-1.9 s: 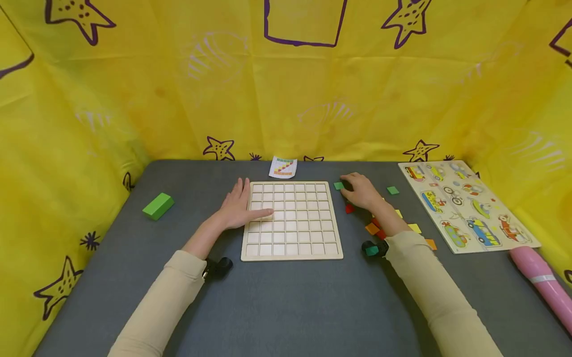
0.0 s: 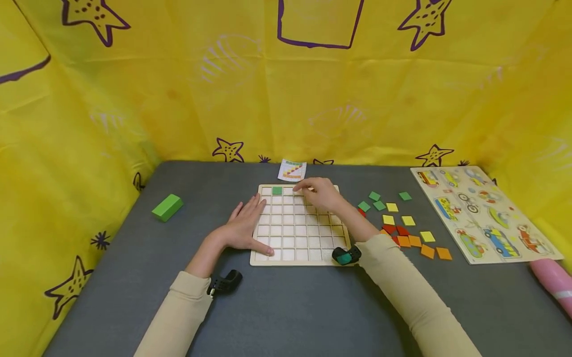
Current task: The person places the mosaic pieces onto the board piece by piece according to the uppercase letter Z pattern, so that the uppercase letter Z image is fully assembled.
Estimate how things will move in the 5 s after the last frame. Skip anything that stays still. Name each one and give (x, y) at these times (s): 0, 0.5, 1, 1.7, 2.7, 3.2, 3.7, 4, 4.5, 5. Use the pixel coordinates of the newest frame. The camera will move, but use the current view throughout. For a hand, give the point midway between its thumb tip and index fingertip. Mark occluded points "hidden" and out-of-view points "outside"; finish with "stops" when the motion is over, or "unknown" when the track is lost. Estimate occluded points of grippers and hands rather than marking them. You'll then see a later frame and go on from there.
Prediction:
green square tile: (364, 206) (364, 207) (353, 198) (287, 190) stops
green square tile: (374, 196) (374, 196) (374, 196) (374, 196) (374, 194) (362, 192) (316, 190) (298, 190) stops
right hand: (296, 190) (361, 206) (352, 198) (286, 192) (371, 193) (361, 190) (313, 190) (298, 192) (318, 187) (378, 207)

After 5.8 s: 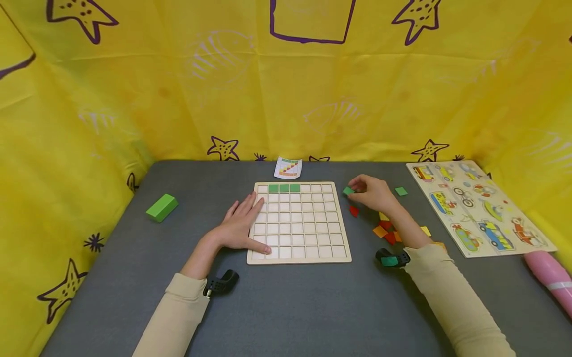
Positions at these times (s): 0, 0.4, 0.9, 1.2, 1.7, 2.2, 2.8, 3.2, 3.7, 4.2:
green square tile: (348, 191) (307, 189) stops
green square tile: (401, 191) (401, 191) (401, 191) (401, 191) (393, 189) (362, 185) (315, 188) stops
right hand: (347, 192) (308, 190) (312, 187) (355, 181) (390, 187) (362, 183) (313, 187) (317, 188) (351, 209) (354, 209)

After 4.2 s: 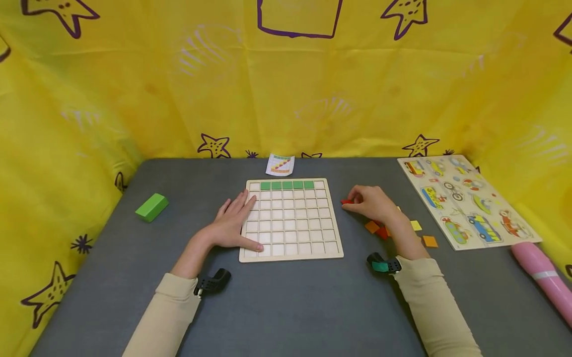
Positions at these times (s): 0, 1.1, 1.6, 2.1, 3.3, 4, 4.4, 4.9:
red quarter-circle tile: (347, 202) (350, 203) (346, 202) (338, 195) (309, 193) stops
yellow square tile: (380, 198) (380, 198) (380, 198) (380, 198) (380, 198) (373, 196) (362, 195) (315, 194)
right hand: (346, 206) (348, 200) (346, 205) (335, 200) (331, 190) (372, 197) (362, 196) (316, 197)

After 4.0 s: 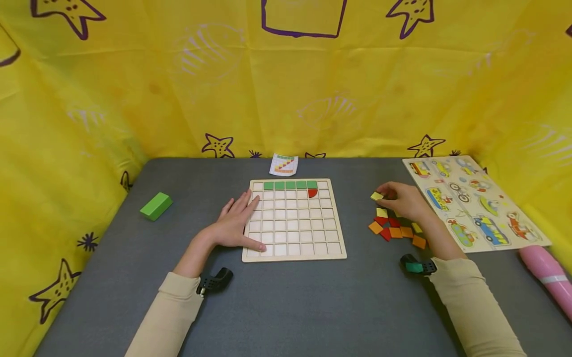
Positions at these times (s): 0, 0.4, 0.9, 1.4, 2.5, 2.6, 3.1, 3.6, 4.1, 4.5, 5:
yellow square tile: (376, 196) (365, 196) (318, 194) (301, 194) stops
red quarter-circle tile: (382, 221) (382, 221) (382, 221) (382, 221) (380, 221) (381, 220) (376, 217) (359, 214) (354, 213) (345, 208) (313, 203)
right hand: (376, 197) (365, 197) (319, 197) (301, 197) (375, 220) (377, 221) (373, 221) (358, 211) (352, 216) (339, 212) (306, 207)

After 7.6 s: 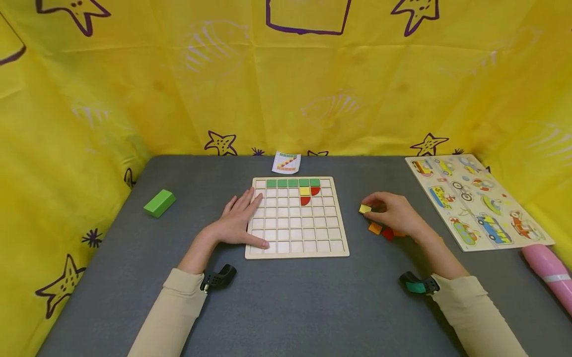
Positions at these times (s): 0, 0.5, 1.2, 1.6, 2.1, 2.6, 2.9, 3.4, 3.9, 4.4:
yellow square tile: (365, 209) (331, 203) (294, 204) stops
red quarter-circle tile: (398, 220) (398, 220) (398, 220) (398, 220) (398, 220) (397, 217) (396, 216) (380, 214) (372, 214) (361, 210)
right hand: (362, 211) (329, 206) (293, 205) (291, 204) (326, 203) (382, 212) (389, 217) (379, 214) (370, 214) (359, 212)

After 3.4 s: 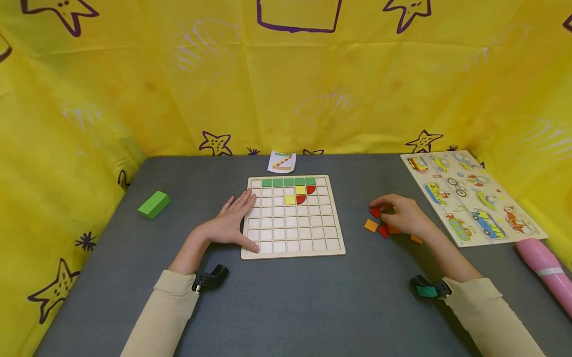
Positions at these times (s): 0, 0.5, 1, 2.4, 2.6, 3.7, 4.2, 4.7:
red quarter-circle tile: (375, 212) (367, 212) (356, 208) (290, 210) stops
yellow square tile: hidden hidden hidden hidden hidden hidden (397, 208) (379, 205)
right hand: (374, 212) (366, 212) (355, 210) (286, 212) (287, 210) (362, 205) (389, 209) (377, 206)

